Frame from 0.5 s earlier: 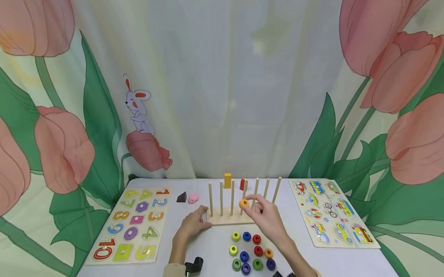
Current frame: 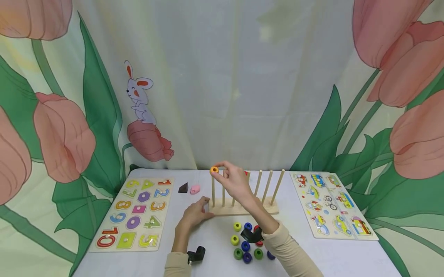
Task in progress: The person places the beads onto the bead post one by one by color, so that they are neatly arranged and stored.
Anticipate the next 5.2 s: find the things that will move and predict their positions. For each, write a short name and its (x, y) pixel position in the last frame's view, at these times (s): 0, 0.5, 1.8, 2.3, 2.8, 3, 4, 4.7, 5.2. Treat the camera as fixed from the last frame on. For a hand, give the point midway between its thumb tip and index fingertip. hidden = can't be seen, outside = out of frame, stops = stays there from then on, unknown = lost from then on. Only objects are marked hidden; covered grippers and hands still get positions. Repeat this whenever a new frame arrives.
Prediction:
orange wooden bead: (214, 170) (214, 202) stops
orange wooden bead: hidden hidden (268, 230) (228, 189) (213, 171) (213, 173) (214, 198) stops
red wooden bead: (257, 229) (257, 229) (257, 229) (257, 229) hidden hidden (258, 226) (250, 202) (227, 167)
right hand: (215, 171) (223, 176) (265, 230) (227, 190) (212, 171) (212, 173) (259, 219) (251, 203) (228, 166)

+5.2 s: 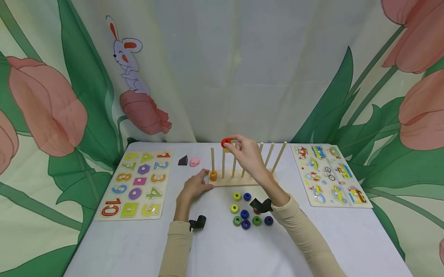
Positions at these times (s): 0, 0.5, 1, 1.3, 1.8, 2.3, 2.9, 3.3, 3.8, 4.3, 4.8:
red wooden bead: (226, 142) (223, 175) stops
red wooden bead: (256, 212) (256, 212) (256, 212) (258, 210) (246, 184) (229, 149) (223, 171) stops
blue wooden bead: (247, 197) (247, 197) (247, 197) (247, 197) (247, 197) (247, 197) (247, 197) (247, 197) (247, 196) (238, 165) (236, 148)
right hand: (227, 143) (235, 150) (255, 200) (260, 211) (248, 185) (231, 150) (230, 147) (250, 177) (249, 196) (241, 166) (241, 145)

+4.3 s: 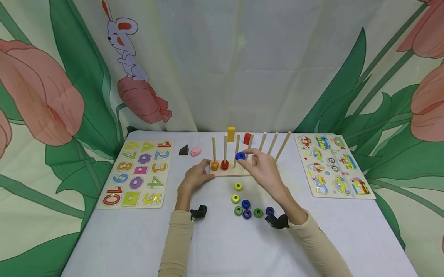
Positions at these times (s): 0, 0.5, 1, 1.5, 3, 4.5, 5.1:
blue wooden bead: (240, 156) (237, 139) (235, 166) stops
blue wooden bead: (246, 204) (246, 204) (246, 204) (245, 200) (235, 162) stops
yellow wooden bead: (238, 186) (238, 186) (238, 186) (238, 186) (238, 185) (244, 165) (244, 165)
right hand: (243, 158) (243, 136) (246, 189) (248, 197) (240, 184) (255, 143) (236, 199)

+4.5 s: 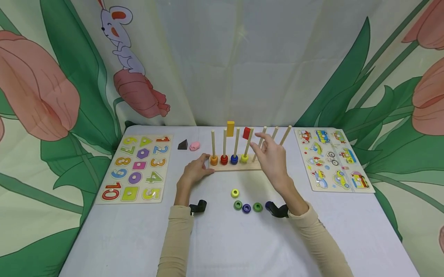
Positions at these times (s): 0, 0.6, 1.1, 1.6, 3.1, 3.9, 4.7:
yellow wooden bead: (235, 193) (235, 192) (243, 168) (254, 125) (244, 157) stops
green wooden bead: (238, 205) (238, 205) (238, 205) (238, 205) (237, 205) (267, 127) (253, 159)
right hand: (255, 139) (236, 195) (245, 169) (257, 127) (240, 205) (272, 128) (263, 183)

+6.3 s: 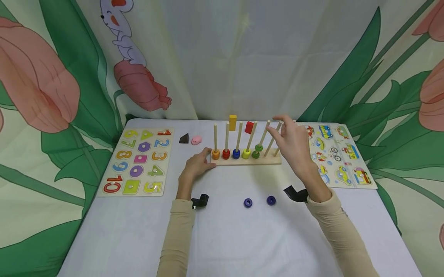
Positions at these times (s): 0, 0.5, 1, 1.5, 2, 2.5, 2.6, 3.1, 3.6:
purple wooden bead: (248, 203) (248, 203) (248, 201) (279, 130) (278, 127) (266, 154) stops
purple wooden bead: (271, 200) (271, 200) (271, 200) (271, 200) (271, 200) (271, 200) (271, 200) (272, 190) (285, 134)
right hand: (273, 125) (264, 178) (250, 199) (281, 131) (286, 120) (275, 172) (274, 184) (273, 190) (285, 138)

